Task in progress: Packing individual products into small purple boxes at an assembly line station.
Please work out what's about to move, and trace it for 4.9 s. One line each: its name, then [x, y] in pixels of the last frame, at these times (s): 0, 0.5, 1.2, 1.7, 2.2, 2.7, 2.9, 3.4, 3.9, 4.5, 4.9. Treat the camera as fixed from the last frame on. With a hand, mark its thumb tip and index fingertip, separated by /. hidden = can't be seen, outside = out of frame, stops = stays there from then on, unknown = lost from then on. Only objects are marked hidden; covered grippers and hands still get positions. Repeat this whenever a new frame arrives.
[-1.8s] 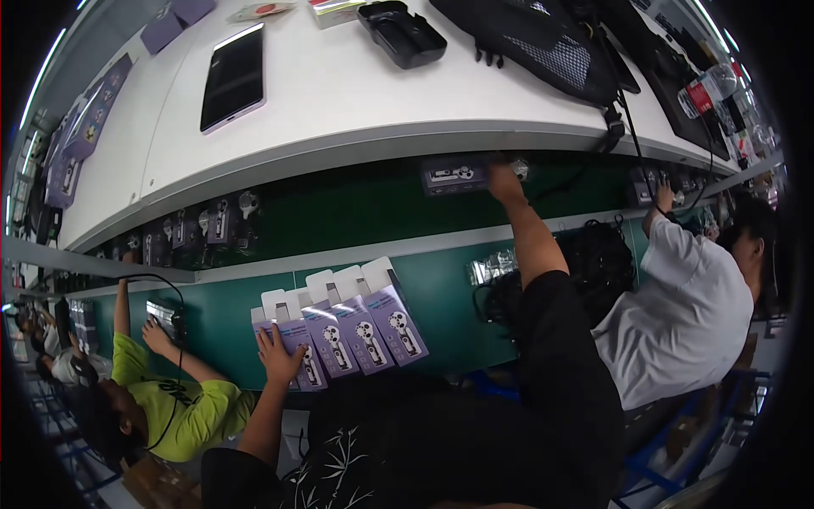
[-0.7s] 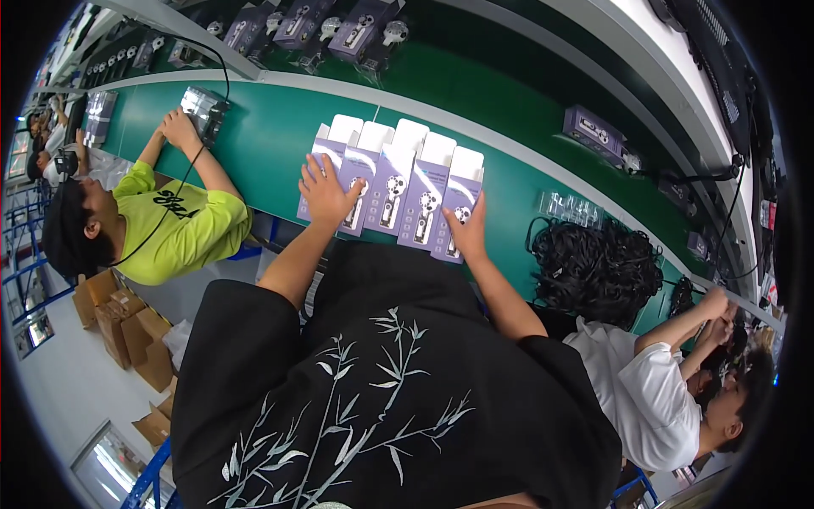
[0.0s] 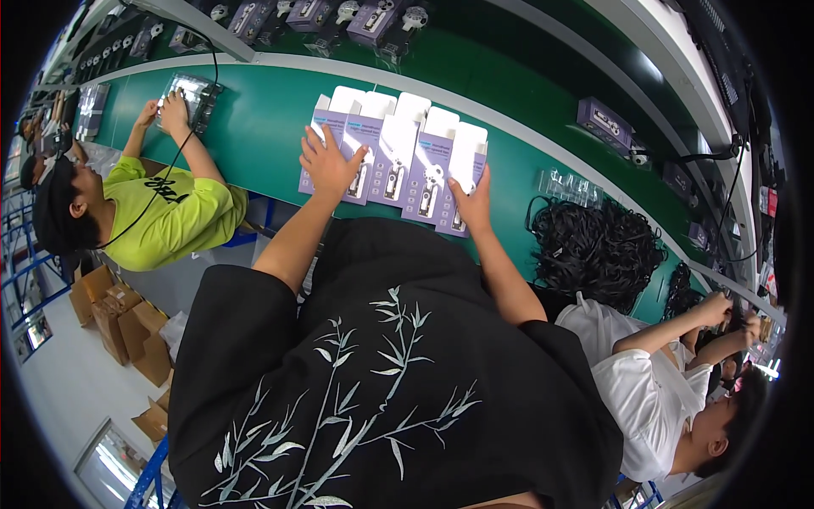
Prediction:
purple product box: [324, 146] [319, 140] [329, 139] [334, 143] [341, 140] [329, 147] stops
purple product box: [375, 18] [375, 18] [375, 18] [375, 18] [375, 18] [456, 56] [472, 59] [592, 68] [585, 97] [670, 90] [670, 90]
purple product box: [309, 13] [309, 13] [309, 13] [309, 13] [309, 13] [309, 13] [309, 13] [309, 13] [438, 33] [443, 36] [482, 52]
handheld fan in clear tray: [403, 34] [403, 34] [403, 34] [403, 34] [403, 34] [477, 68] [515, 75] [604, 79] [638, 100] [680, 134] [680, 134]
handheld fan in clear tray: [337, 25] [337, 25] [337, 25] [337, 25] [337, 25] [337, 25] [337, 25] [337, 25] [337, 25] [492, 60] [548, 51]
left hand: [362, 148]/[324, 128] [362, 151]/[327, 129] [378, 165]/[337, 134] [382, 176]/[342, 139] [407, 138]/[380, 103] [463, 38]/[454, 36] [468, 54]/[457, 54] [526, 98]/[549, 77] [429, 30]/[421, 15] [387, 81]/[401, 46] [394, 96]/[432, 71]
right hand: [453, 184]/[485, 166] [463, 180]/[492, 166] [452, 185]/[485, 173] [440, 187]/[488, 168] [488, 121]/[489, 111] [480, 48]/[484, 44] [513, 98]/[520, 90] [570, 102]/[569, 92] [591, 95]/[596, 81] [477, 60]/[474, 57] [518, 79]/[525, 66]

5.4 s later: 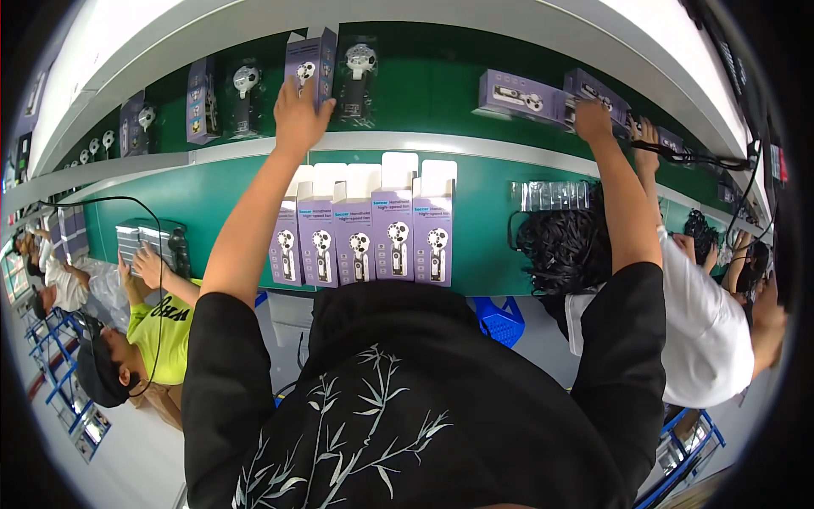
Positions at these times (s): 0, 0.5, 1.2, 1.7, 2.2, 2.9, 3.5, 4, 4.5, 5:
purple product box: [524, 98] [570, 72] stops
purple product box: [309, 66] [304, 94] [341, 129] [389, 106] [498, 54] [468, 39] [562, 50] stops
purple product box: [201, 102] [201, 102] [201, 102] [201, 102] [239, 84] [255, 135] [272, 144] [322, 118] [501, 83] [536, 85]
handheld fan in clear tray: [575, 113] [605, 113] [605, 113] [605, 113] hidden hidden hidden hidden hidden hidden
handheld fan in clear tray: [359, 79] [364, 86] [420, 79] [445, 79] [505, 60] [545, 51] [568, 55] [597, 60] stops
handheld fan in clear tray: [244, 95] [244, 95] [244, 95] [244, 95] [244, 95] [244, 95] [354, 77] [378, 101] [558, 96] [591, 110]
left hand: [333, 103]/[318, 77] [308, 128]/[281, 102] [310, 178]/[309, 133] [357, 144]/[362, 102] [265, 104]/[235, 96] [261, 183]/[231, 154] [273, 184]/[246, 162] [309, 153]/[296, 104] [293, 220]/[254, 190] [312, 257]/[261, 239]
right hand: [579, 115]/[579, 111] [391, 75]/[380, 74] [446, 92]/[453, 72] [454, 95]/[449, 85] [532, 36]/[536, 15] [478, 11]/outside [386, 86]/[382, 79] [410, 118]/[412, 97] [566, 102]/[562, 91] [417, 247]/[450, 195]

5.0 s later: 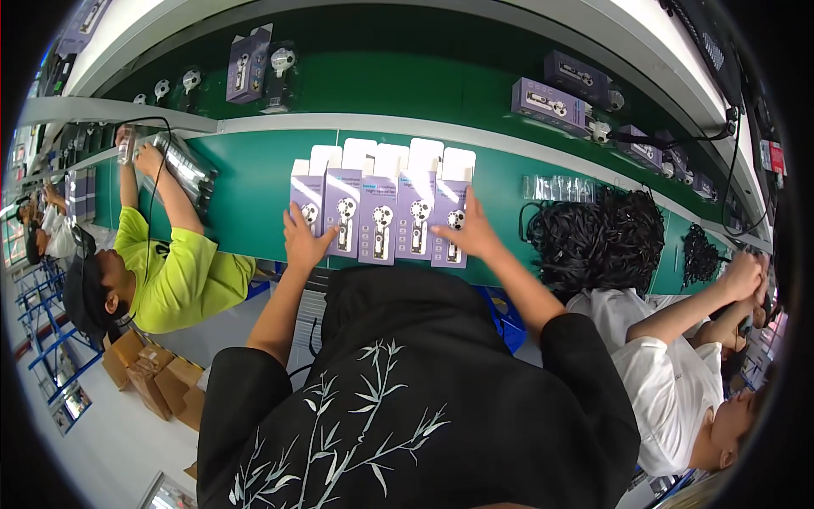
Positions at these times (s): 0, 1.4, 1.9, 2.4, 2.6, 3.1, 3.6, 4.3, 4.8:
purple product box: [248, 66] [248, 66] [265, 61] [254, 104] [253, 120] [393, 87] [466, 79] [518, 100] [538, 95]
handheld fan in clear tray: [280, 76] [280, 76] [293, 72] [336, 72] [352, 72] [481, 64] [538, 84] [574, 121] [587, 118]
left hand: [337, 230]/[291, 206] [327, 189]/[296, 173] [314, 89]/[300, 92] [279, 162]/[271, 152] [275, 191]/[261, 167] [356, 160]/[349, 119] [392, 132]/[393, 92] [419, 141]/[412, 103] [524, 108]/[567, 117]
right hand: [436, 230]/[470, 190] [458, 203]/[473, 177] [342, 80]/[360, 74] [363, 87]/[381, 92] [385, 79]/[391, 88] [481, 79]/[477, 83] [519, 87]/[512, 89] [560, 106]/[552, 108] [493, 133]/[496, 123]

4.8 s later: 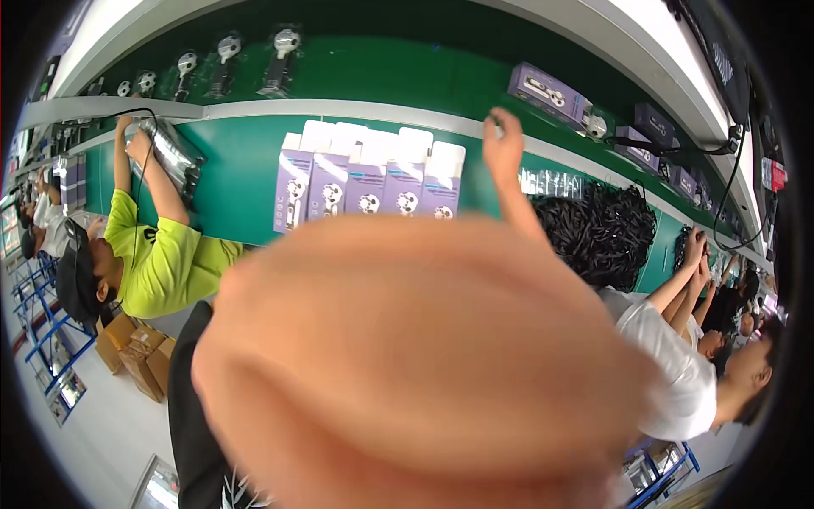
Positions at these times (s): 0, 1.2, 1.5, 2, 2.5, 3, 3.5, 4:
purple product box: [294, 188] [272, 179] [273, 180] [268, 178] [267, 180] [265, 181] [263, 178] [237, 168]
purple product box: [328, 186] [304, 187] [302, 188] [297, 190] [296, 190] [293, 191] stops
purple product box: [365, 188] [347, 189] [342, 187] [337, 187] [338, 185] [335, 186] [333, 188] [324, 187]
purple product box: [404, 186] [387, 194] [376, 186] [372, 186] [375, 182] [373, 183] [371, 183] [358, 183]
purple product box: [441, 193] [421, 205] [409, 195] [405, 197] [411, 191] [406, 185] stops
handheld fan in clear tray: [281, 61] [281, 61] [281, 61] [281, 61] [281, 61] [281, 61] [281, 61] [350, 65]
left hand: [505, 361]/[555, 364] [300, 200]/[269, 168] [305, 194]/[263, 166] [301, 192]/[259, 166] [301, 190]/[260, 165] [302, 191]/[260, 166] [300, 193]/[259, 169] [268, 206]/[233, 181]
right hand: [489, 123]/[493, 111] [402, 208]/[456, 193] [390, 199]/[443, 174] [393, 195]/[438, 171] [399, 185]/[441, 166] [398, 182]/[434, 165] [402, 185]/[452, 166] [397, 64]/[387, 59]

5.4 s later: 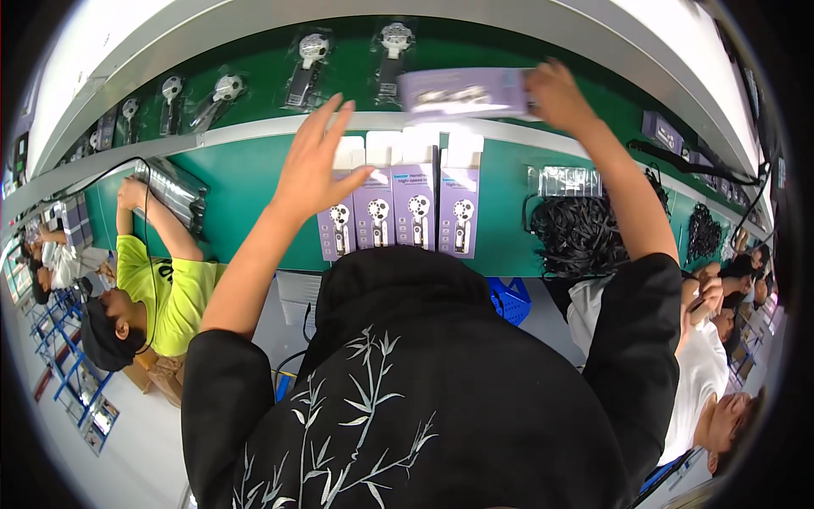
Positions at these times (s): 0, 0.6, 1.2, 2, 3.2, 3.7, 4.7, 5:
purple product box: [464, 94] [577, 98] [577, 98] [577, 98] hidden hidden hidden hidden
purple product box: [336, 221] [323, 201] [316, 194] [444, 117] [459, 89] stops
purple product box: [374, 207] [374, 207] [374, 207] [374, 207] [343, 175] [423, 53] [503, 41] [503, 41]
purple product box: [413, 204] [413, 204] [413, 204] [413, 204] [413, 204] [413, 204] [326, 214] [334, 220]
handheld fan in clear tray: [534, 93] [625, 114] [625, 114] [625, 114] hidden hidden hidden hidden
handheld fan in clear tray: [392, 61] [402, 63] [373, 120] [508, 121] hidden hidden hidden hidden
handheld fan in clear tray: [307, 69] [307, 69] [307, 69] [307, 69] [356, 99] [482, 44] [567, 64] [567, 64]
handheld fan in clear tray: [218, 102] [218, 102] [218, 102] [218, 102] [218, 102] [218, 102] [358, 89] [368, 97]
left hand: [366, 167]/[351, 105] [340, 228]/[299, 206] [320, 229]/[295, 190] [372, 202]/[356, 158] [343, 216]/[324, 177] [366, 180]/[331, 142] [324, 227]/[309, 209] [320, 228]/[311, 208]
right hand: [538, 108]/[532, 92] [441, 56]/[423, 51] [447, 115]/[436, 87] [510, 123]/[508, 112] [425, 91]/[412, 76] [501, 54]/[497, 45] [395, 83]/[384, 70] [400, 101]/[392, 88]

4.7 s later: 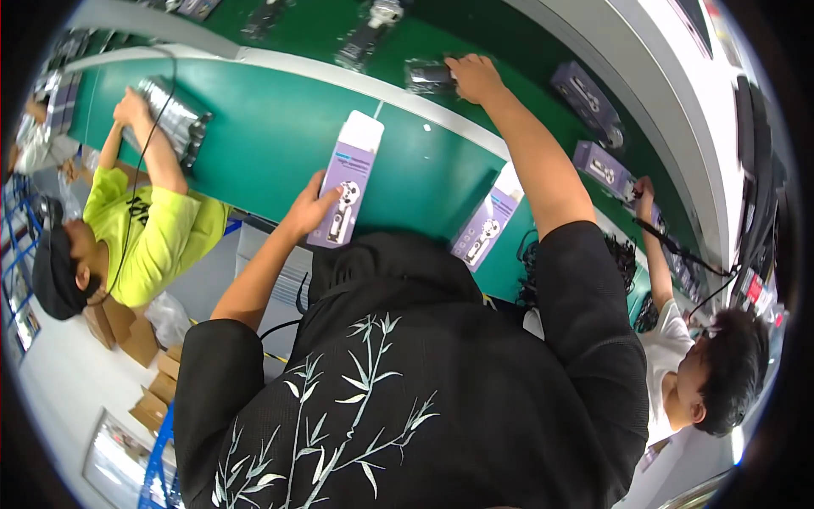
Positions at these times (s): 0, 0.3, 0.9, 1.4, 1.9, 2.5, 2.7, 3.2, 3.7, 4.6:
purple product box: [345, 187] [353, 197] [500, 101] [573, 127] stops
purple product box: [488, 225] [488, 225] [488, 225] [479, 222] [342, 174] [350, 188] [394, 176] [577, 91] [602, 130] [602, 130]
handheld fan in clear tray: [436, 76] [445, 86] [548, 130] [608, 159] [608, 159] [608, 159] [608, 159] [608, 159] [608, 159] hidden
handheld fan in clear tray: [368, 33] [368, 33] [368, 33] [368, 33] [392, 52] [373, 144] [457, 141] hidden hidden hidden
left hand: [342, 202]/[324, 175] [345, 205]/[331, 177] [349, 148]/[337, 130] [380, 191]/[368, 168] [349, 189]/[345, 170] [341, 184]/[337, 163] [347, 143]/[349, 134] [299, 207]/[298, 204] [347, 222]/[335, 206] [338, 191]/[345, 170]
right hand: [459, 81]/[453, 64] [466, 105]/[464, 89] [552, 143]/[549, 121] [484, 186]/[486, 175] [438, 55]/[427, 41] [424, 131]/[414, 112] [449, 137]/[444, 126] [594, 89]/[599, 75] [417, 222]/[419, 201] [420, 208]/[421, 196]

